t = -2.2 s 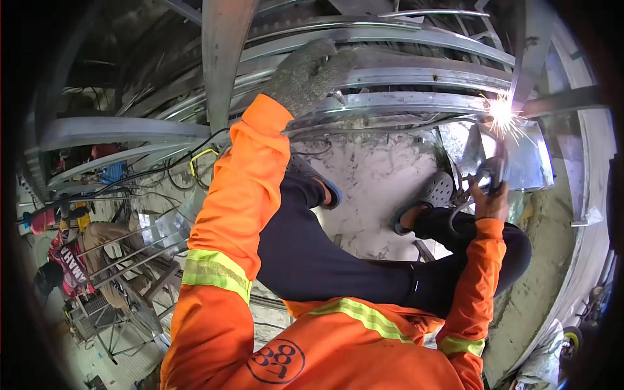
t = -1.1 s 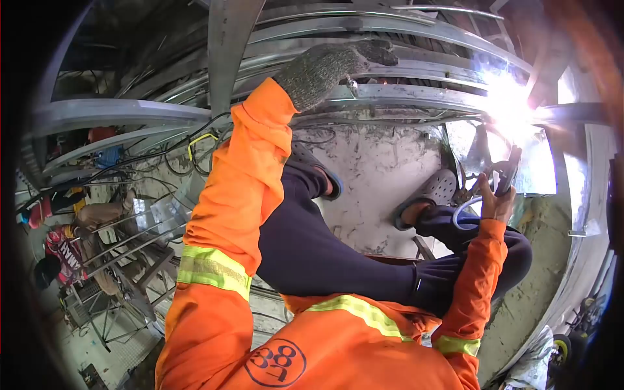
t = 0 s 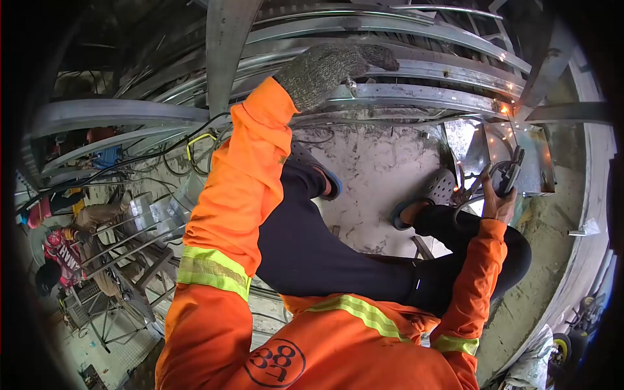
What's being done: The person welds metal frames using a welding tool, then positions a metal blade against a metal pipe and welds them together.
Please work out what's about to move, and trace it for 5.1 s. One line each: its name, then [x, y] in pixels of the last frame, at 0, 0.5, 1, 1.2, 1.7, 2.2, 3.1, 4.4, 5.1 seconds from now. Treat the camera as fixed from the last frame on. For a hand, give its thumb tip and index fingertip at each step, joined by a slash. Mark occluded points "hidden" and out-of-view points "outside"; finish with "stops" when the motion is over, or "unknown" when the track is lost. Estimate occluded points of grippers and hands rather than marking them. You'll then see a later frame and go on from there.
welding electrode holder with rod: [508, 174] [506, 176] [505, 173] [510, 175] [458, 241] [463, 209] [458, 179] [463, 180] [456, 179]
left hand: [330, 79]/[364, 68] [331, 75]/[352, 70] [331, 72]/[353, 64] [331, 76]/[360, 63] [351, 68]/[360, 52] [355, 64]/[362, 46] [309, 86]/[311, 71] [310, 79]/[313, 68] [330, 82]/[330, 72]
right hand: [484, 175]/[500, 185] [483, 177]/[501, 186] [482, 173]/[498, 183] [490, 178]/[496, 184] [418, 276]/[445, 241] [431, 227]/[444, 219] [431, 186]/[434, 175] [431, 197]/[442, 180] [421, 197]/[435, 176]

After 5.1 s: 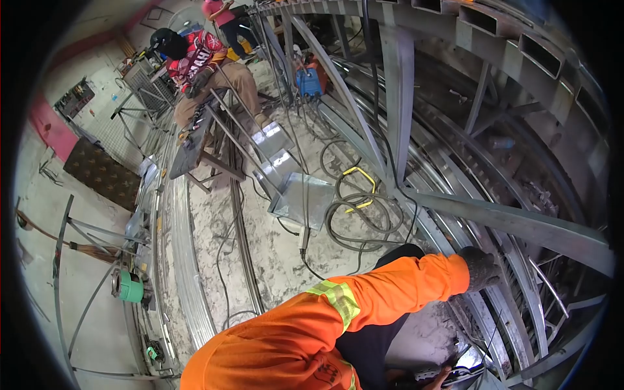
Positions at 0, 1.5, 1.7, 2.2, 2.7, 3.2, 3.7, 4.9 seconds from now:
welding electrode holder with rod: [458, 375] [453, 383] outside [431, 387] [434, 380] stops
left hand: [488, 282]/[491, 277] [495, 273]/[502, 268] [488, 264]/[501, 264] [477, 279]/[485, 272] [475, 277]/[487, 279] [476, 274]/[489, 281] [478, 279]/[490, 283] [478, 276]/[493, 285]
right hand: [436, 366]/[449, 365] [438, 378]/[446, 378] outside [405, 389]/[418, 389] [409, 382]/[423, 382] stops

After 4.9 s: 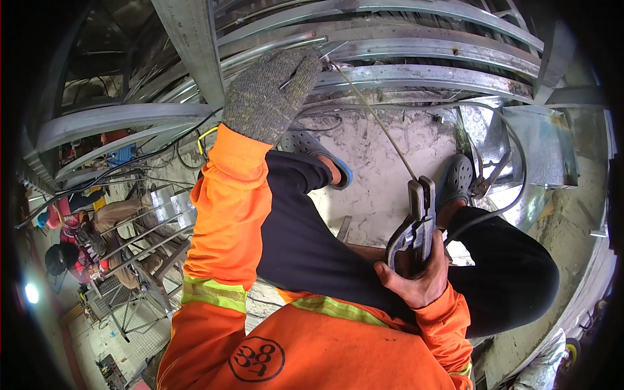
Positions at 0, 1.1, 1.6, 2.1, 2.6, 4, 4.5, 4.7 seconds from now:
left hand: [291, 83]/[317, 60] [295, 83]/[318, 60] [300, 81]/[319, 62] [296, 79]/[309, 67] [296, 78]/[310, 60] [297, 80]/[305, 64] [308, 79]/[320, 60] [304, 77]/[317, 59]
right hand: [378, 269]/[418, 242] [380, 273]/[414, 236] [377, 269]/[417, 243] [376, 265]/[413, 244] [375, 267]/[412, 243] [374, 268]/[410, 242] [382, 267]/[417, 226] [381, 269]/[412, 231]

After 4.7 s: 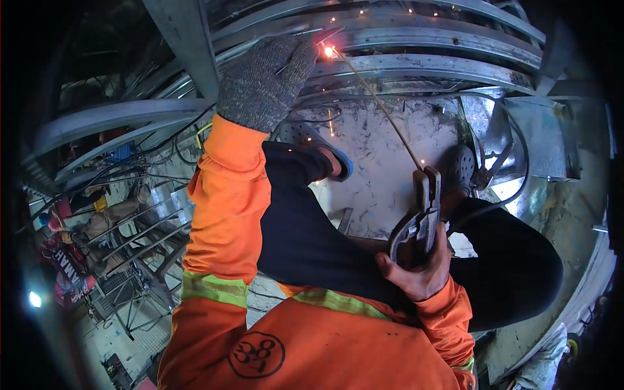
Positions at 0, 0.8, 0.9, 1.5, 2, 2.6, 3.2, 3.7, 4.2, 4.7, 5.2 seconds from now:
thin metal blade: [322, 40] [332, 33] [333, 38] [326, 41] [326, 41] [324, 39] [322, 38] [323, 38] [321, 37] [309, 49] [295, 63]
left hand: [299, 65]/[312, 46] [318, 38]/[319, 22] [319, 50]/[318, 34] [310, 62]/[319, 43] [307, 64]/[313, 43] [301, 59]/[314, 46] [296, 60]/[313, 34] [302, 62]/[312, 41] [297, 63]/[315, 39] [340, 21]/[342, 6] [338, 7]/outside
right hand: [383, 263]/[415, 223] [390, 256]/[429, 232] [388, 257]/[428, 232] [381, 258]/[419, 229] [380, 258]/[418, 231] [381, 258]/[418, 228] [379, 256]/[417, 227] [377, 255]/[415, 228] [385, 255]/[418, 226] [384, 251]/[418, 227] [379, 248]/[415, 214]

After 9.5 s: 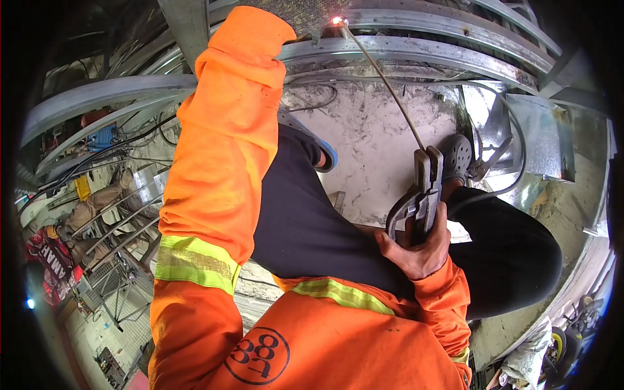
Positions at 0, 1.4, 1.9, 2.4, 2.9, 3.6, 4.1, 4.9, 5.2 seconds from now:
thin metal blade: [320, 31] [322, 31] [323, 31] [325, 31] [322, 32] [325, 31] [324, 31] [323, 5] outside

